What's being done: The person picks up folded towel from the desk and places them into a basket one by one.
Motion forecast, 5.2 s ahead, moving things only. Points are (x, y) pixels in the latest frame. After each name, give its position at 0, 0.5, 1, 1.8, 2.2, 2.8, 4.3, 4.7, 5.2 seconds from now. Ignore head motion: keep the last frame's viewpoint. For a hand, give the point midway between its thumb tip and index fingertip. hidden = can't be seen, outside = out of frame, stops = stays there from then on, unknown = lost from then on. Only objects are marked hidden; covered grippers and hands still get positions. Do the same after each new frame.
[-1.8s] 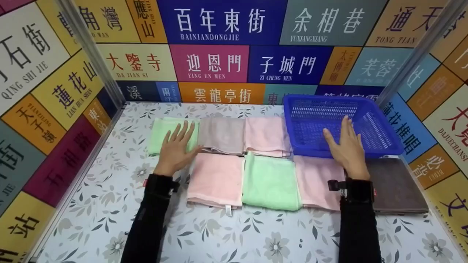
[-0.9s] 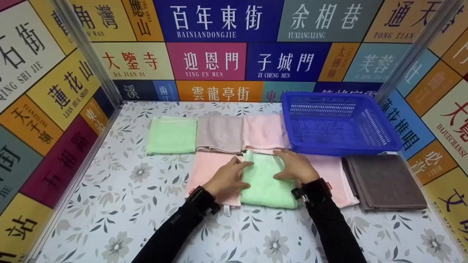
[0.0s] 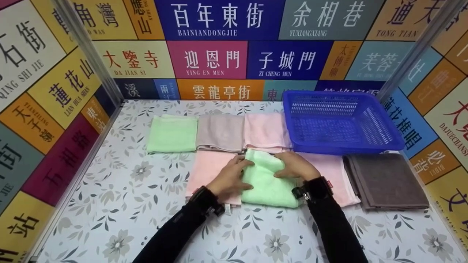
light green folded towel: (269, 179) (269, 179) (271, 178) (270, 166) (274, 156) (290, 131) (313, 122) (312, 123) (313, 126)
left hand: (258, 173) (259, 173) (263, 166) (257, 154) (257, 148) (274, 130) (309, 130) (313, 132) (314, 133)
right hand: (278, 165) (279, 165) (282, 160) (286, 148) (292, 134) (304, 121) (324, 124) (324, 127) (326, 132)

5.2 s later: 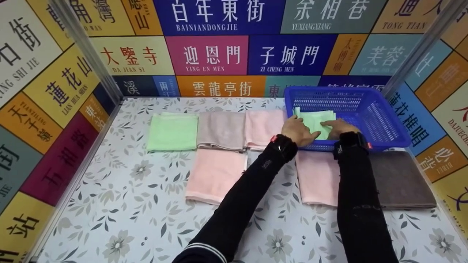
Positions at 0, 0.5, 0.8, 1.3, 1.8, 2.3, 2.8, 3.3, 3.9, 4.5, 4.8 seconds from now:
pink folded towel: (216, 176) (216, 176) (216, 176) (216, 176) (216, 176) (219, 178) (233, 179) (260, 186) stops
left hand: (317, 130) (316, 130) (320, 131) (301, 125) (217, 143) (213, 163) (226, 169) (252, 174) stops
right hand: (330, 129) (330, 129) (331, 128) (317, 119) (318, 133) (319, 135) (319, 135) (319, 135) (311, 129) (273, 165) (274, 168)

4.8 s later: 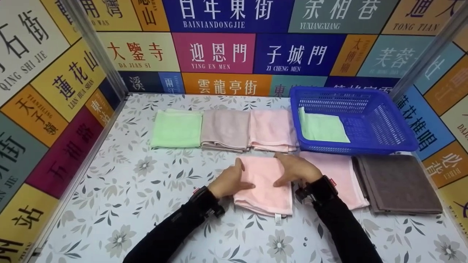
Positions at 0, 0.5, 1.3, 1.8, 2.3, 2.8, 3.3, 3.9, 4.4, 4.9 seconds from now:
pink folded towel: (264, 184) (264, 184) (265, 158) (276, 136) (289, 129) (319, 114) (327, 109) (322, 118) stops
left hand: (255, 174) (255, 177) (253, 154) (259, 137) (276, 133) (302, 119) (315, 111) (315, 122) (315, 128) (315, 127)
right hand: (278, 168) (275, 171) (282, 145) (298, 122) (310, 120) (336, 105) (346, 105) (338, 117) (338, 120) (337, 128)

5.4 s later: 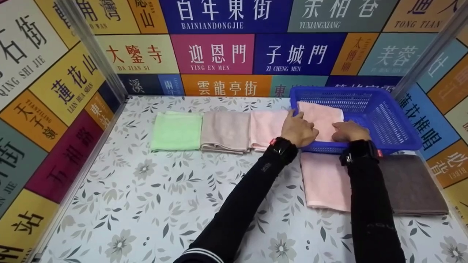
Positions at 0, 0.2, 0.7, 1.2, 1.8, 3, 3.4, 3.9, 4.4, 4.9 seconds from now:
pink folded towel: (266, 128) (266, 128) (266, 128) (266, 128) (276, 132) (278, 141) (280, 153) (283, 169) (283, 184) (280, 184)
left hand: (318, 126) (319, 124) (319, 120) (319, 118) (279, 123) (281, 144) (282, 156) (281, 173) (280, 188) (266, 169)
right hand: (339, 128) (339, 126) (336, 117) (333, 136) (333, 137) (334, 137) (334, 137) (334, 137) (334, 137) (319, 127)

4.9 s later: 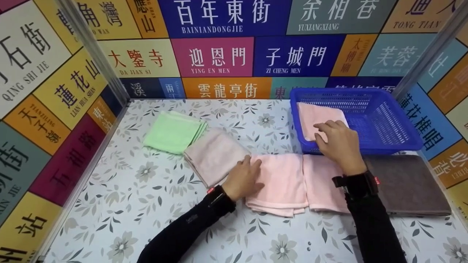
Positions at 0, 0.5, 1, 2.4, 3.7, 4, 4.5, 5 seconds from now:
pink folded towel: (279, 184) (278, 185) (278, 186) (289, 144) (331, 117) (328, 119) (323, 121) (322, 122)
left hand: (267, 170) (268, 175) (270, 181) (278, 132) (319, 116) (317, 124) (318, 125) (317, 128)
right hand: (319, 129) (291, 160) (290, 169) (314, 121) (348, 106) (348, 112) (340, 116) (336, 123)

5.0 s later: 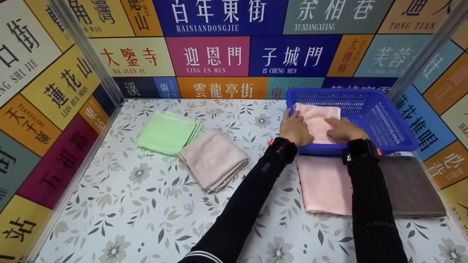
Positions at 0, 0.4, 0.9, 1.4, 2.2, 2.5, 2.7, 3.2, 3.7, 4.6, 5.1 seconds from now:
pale grayish-pink folded towel: (214, 160) (214, 160) (214, 160) (214, 160) (214, 160) (214, 160) (218, 161) (218, 161) (252, 174) (269, 183) (270, 186)
left hand: (313, 129) (313, 129) (314, 125) (314, 119) (291, 141) (253, 152) (225, 151) (223, 157) (255, 170) (258, 161) (264, 170)
right hand: (332, 124) (332, 124) (333, 122) (331, 125) (333, 137) (333, 136) (333, 136) (333, 136) (332, 137) (293, 155) (279, 168)

